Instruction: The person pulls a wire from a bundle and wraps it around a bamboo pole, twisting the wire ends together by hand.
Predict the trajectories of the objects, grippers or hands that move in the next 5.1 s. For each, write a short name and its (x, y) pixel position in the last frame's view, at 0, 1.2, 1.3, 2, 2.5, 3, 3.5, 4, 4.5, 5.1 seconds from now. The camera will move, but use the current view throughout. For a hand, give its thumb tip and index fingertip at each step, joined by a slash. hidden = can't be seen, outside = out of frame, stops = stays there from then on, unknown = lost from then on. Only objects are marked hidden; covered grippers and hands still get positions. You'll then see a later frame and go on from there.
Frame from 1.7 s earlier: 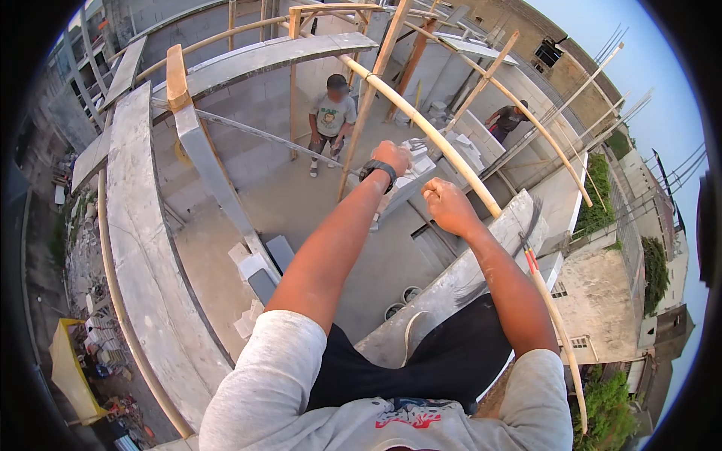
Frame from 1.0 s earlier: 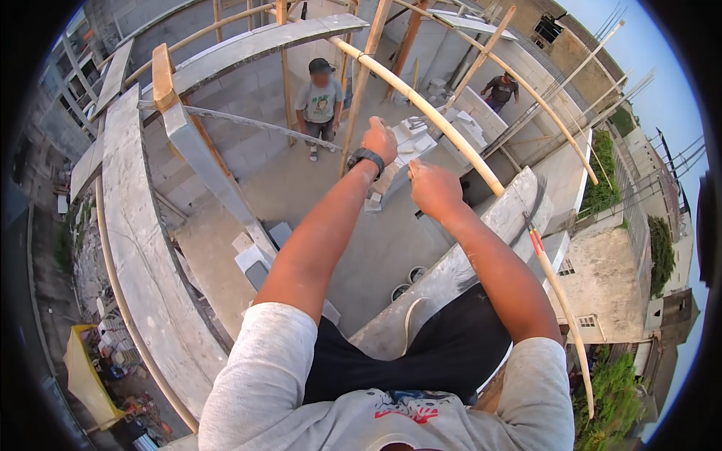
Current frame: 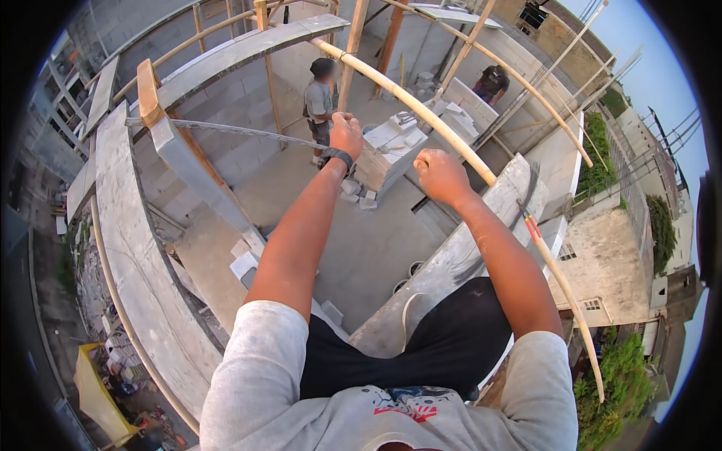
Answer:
thin metal tie wire: (389, 143) (369, 147) (361, 150) (370, 106) (353, 129) (332, 146) (347, 136) (334, 128) (333, 124) (319, 148)
left hand: (353, 119)/(347, 117) (323, 99)/(317, 98) (323, 100)/(314, 99) (317, 90)/(307, 84) (293, 97)/(287, 92) (269, 105)/(267, 102) (278, 104)/(270, 100) (256, 106)/(249, 100) (251, 110)/(246, 108) (234, 117)/(230, 116)
right hand: (413, 167)/(419, 169) (413, 183)/(417, 184) (406, 194)/(410, 199) (434, 128)/(427, 141) (416, 146)/(409, 162) (396, 184)/(396, 197) (422, 170)/(423, 168) (416, 145)/(420, 150) (424, 139)/(427, 149) (406, 170)/(408, 170)

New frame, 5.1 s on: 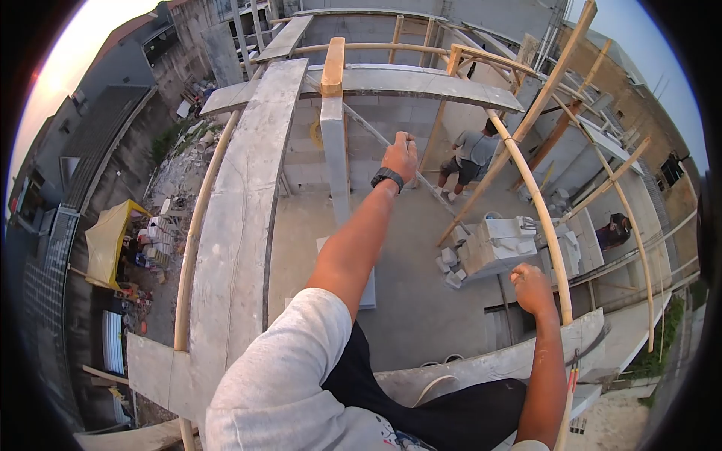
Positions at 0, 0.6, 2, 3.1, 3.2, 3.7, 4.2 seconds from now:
thin metal tie wire: (465, 212) (448, 229) (451, 224) (479, 211) (474, 215) (482, 208) (485, 202)
left hand: (412, 142)/(409, 139) (405, 142)/(401, 137) (402, 144)/(397, 139) (409, 143)/(407, 135) (408, 142)/(405, 135) (396, 142)/(391, 137) (385, 135)/(378, 135)
right hand: (517, 271)/(518, 272) (507, 295)/(505, 299) (508, 300)/(504, 308) (545, 271)/(543, 276) (541, 279)/(539, 282) (555, 270)/(552, 275) (569, 265)/(556, 270)

